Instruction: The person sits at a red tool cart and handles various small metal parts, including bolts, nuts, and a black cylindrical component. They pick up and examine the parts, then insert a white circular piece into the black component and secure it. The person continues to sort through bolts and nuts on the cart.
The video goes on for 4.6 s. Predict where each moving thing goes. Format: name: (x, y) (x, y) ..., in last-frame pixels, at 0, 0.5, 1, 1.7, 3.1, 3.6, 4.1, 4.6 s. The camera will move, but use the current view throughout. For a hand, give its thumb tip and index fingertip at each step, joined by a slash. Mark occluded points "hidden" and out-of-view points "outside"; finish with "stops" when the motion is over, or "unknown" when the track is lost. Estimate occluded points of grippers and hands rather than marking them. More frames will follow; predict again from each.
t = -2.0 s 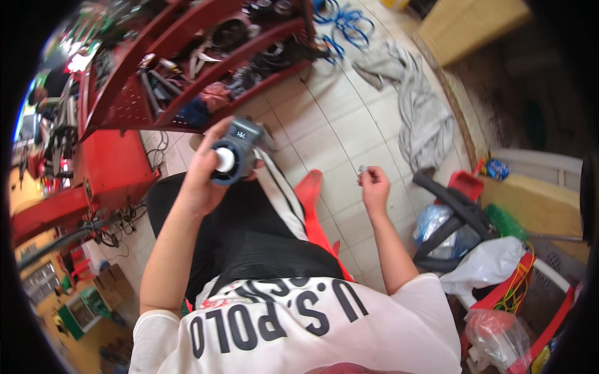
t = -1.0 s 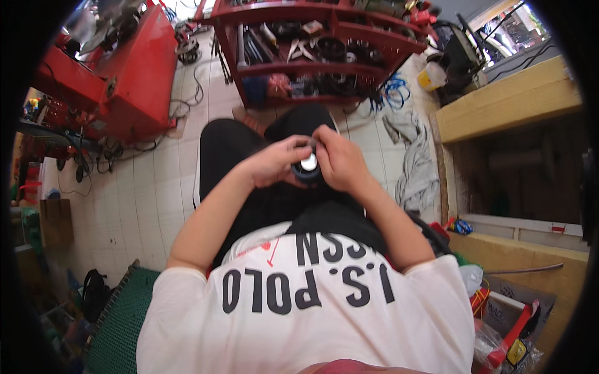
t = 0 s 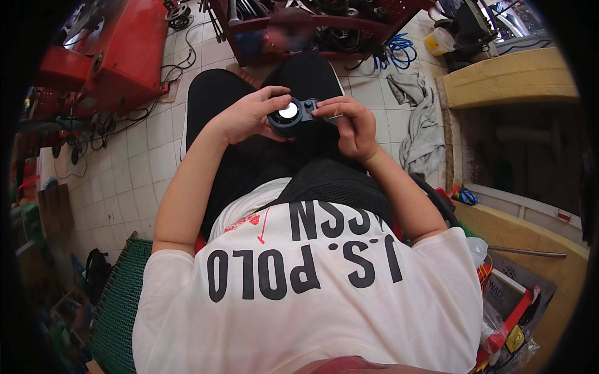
dark gray handheld fan: (299, 115) (279, 131) (277, 129) (266, 133) (266, 130) (267, 129) (268, 130) (269, 135)
round silver cap: (288, 110) (266, 134) (260, 127) (247, 115) (239, 107) (237, 105) (246, 108) (256, 120)
small square metal block: hidden hidden (292, 123) (259, 129) stops
left hand: (289, 98)/(292, 96) (266, 128)/(261, 108) (260, 136)/(266, 108) (238, 107)/(248, 100) (226, 101)/(244, 99) (223, 97)/(243, 99) (234, 103)/(247, 99) (254, 127)/(252, 102)
right hand: (336, 118)/(326, 114) (312, 130)/(299, 126) (302, 125)/(296, 123) (275, 131)/(273, 123) (271, 138)/(271, 130) (270, 135)/(270, 125) (276, 126)/(274, 114) (276, 129)/(273, 121)

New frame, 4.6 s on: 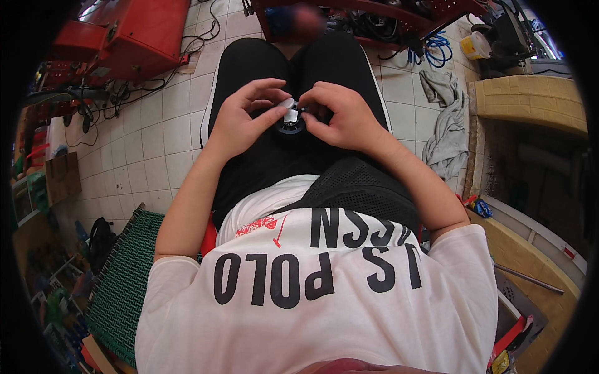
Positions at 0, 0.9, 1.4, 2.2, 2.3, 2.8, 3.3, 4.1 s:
dark gray handheld fan: (299, 123) (300, 121) (300, 122) (297, 125) (298, 125) (300, 126) (305, 109) (340, 84)
round silver cap: (285, 105) (288, 114) (289, 117) (291, 118) (291, 118) (296, 125) (311, 126) (352, 118)
left hand: (283, 112)/(283, 84) (286, 124)/(286, 85) (286, 127)/(287, 81) (288, 125)/(283, 80) (286, 122)/(281, 79) (289, 125)/(288, 89) (305, 130)/(291, 64) (356, 138)/(318, 17)
right hand: (307, 118)/(305, 109) (308, 117)/(304, 105) (305, 125)/(299, 114) (303, 121)/(301, 102) (300, 119)/(301, 95) (303, 126)/(303, 90) (316, 130)/(313, 78) (348, 126)/(380, 39)

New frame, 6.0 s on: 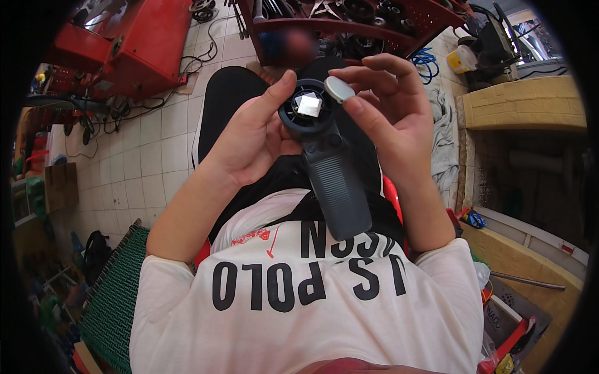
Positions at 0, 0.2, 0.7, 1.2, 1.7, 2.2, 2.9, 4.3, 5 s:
dark gray handheld fan: (325, 154) (316, 161) (315, 177) (315, 177) (318, 175) (319, 175) (320, 185) (321, 196) (320, 199)
round silver cap: (339, 90) (325, 113) (323, 128) (323, 129) (340, 126) (334, 125) (332, 139) (334, 164) (328, 170)
small square metal block: (309, 105) (308, 119) (312, 137) (316, 133) (320, 129) (318, 131) (316, 141) hidden hidden
left hand: (280, 71)/(321, 89) (283, 75)/(321, 100) (296, 93)/(320, 114) (300, 95)/(323, 114) (303, 94)/(325, 111) (306, 96)/(324, 115) (313, 143)/(326, 127) (321, 185)/(325, 121) (323, 177)/(323, 125)
right hand: (347, 105)/(364, 58) (333, 132)/(348, 85) (325, 150)/(340, 114) (324, 151)/(339, 115) (332, 145)/(356, 118) (330, 143)/(346, 111) (329, 154)/(340, 118) (337, 180)/(341, 148) (333, 187)/(332, 150)

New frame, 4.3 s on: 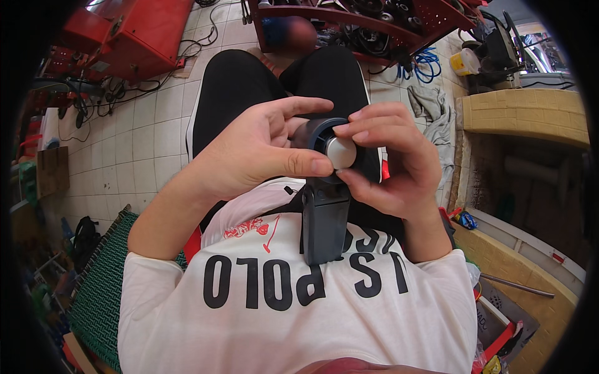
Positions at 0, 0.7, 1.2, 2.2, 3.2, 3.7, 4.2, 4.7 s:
dark gray handheld fan: (325, 185) (324, 188) (325, 190) (327, 183) (352, 181) (373, 258) (318, 94) (295, 59)
round silver cap: (341, 152) (334, 158) (334, 159) (354, 162) hidden hidden hidden (341, 21)
left hand: (328, 173)/(331, 108) (331, 164)/(330, 112) (333, 166)/(327, 109) (333, 195)/(310, 85) (386, 228)/(351, 53) (371, 266)/(412, 149) outside outside
right hand: (342, 170)/(352, 135) (338, 177)/(343, 136) (347, 153)/(355, 81) (381, 96)/(338, 85) (463, 84)/(366, 33) (487, 245)/(406, 82) unknown

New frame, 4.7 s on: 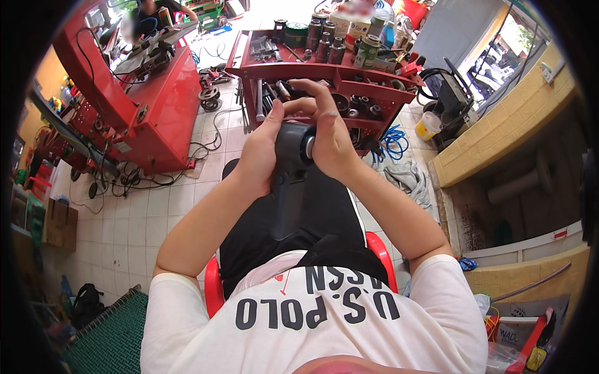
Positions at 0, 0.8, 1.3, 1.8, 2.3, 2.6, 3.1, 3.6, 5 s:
dark gray handheld fan: (292, 170) (320, 124) (313, 114) (313, 125) (299, 130) (301, 143) (297, 142) (301, 147) (294, 169)
round silver cap: (311, 147) hidden hidden hidden (296, 119) (302, 135) (299, 134) (302, 139) (300, 157)
left hand: (274, 102)/(307, 118) (329, 175)/(318, 142) (328, 138)/(310, 125) (329, 151)/(325, 143) (278, 129)/(318, 142) (285, 139)/(320, 164) (284, 140)/(319, 166) (281, 144)/(316, 159) (271, 156)/(305, 186)
right hand: (327, 111)/(294, 84) (337, 74)/(351, 42) (330, 49)/(336, 48) (321, 76)/(316, 67) (296, 131)/(304, 98) (286, 159)/(300, 114) (283, 156)/(295, 115) (288, 163)/(299, 117) (297, 152)/(311, 134)

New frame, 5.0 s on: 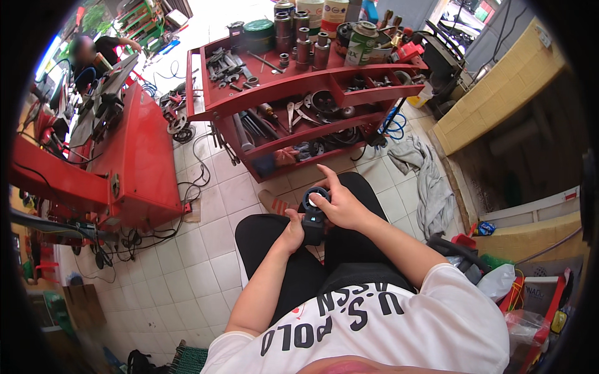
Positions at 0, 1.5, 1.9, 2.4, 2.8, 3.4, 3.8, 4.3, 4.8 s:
dark gray handheld fan: (314, 215) (311, 215) (310, 214) (315, 213) (350, 124) (348, 73) stops
left hand: (284, 209)/(327, 223) (285, 214)/(319, 212) (287, 214)/(316, 212) (305, 226)/(323, 217) (266, 194)/(262, 169) (237, 215)/(235, 203) (244, 214)/(241, 204) (244, 213)/(242, 204) (247, 212)/(246, 205)
right hand: (313, 197)/(321, 166) (309, 234)/(308, 167) (303, 228)/(307, 170) (310, 209)/(315, 170) (344, 142)/(368, 83) (335, 81)/(354, 47) (345, 62)/(354, 43) (350, 66)/(359, 43) (341, 80)/(352, 56)

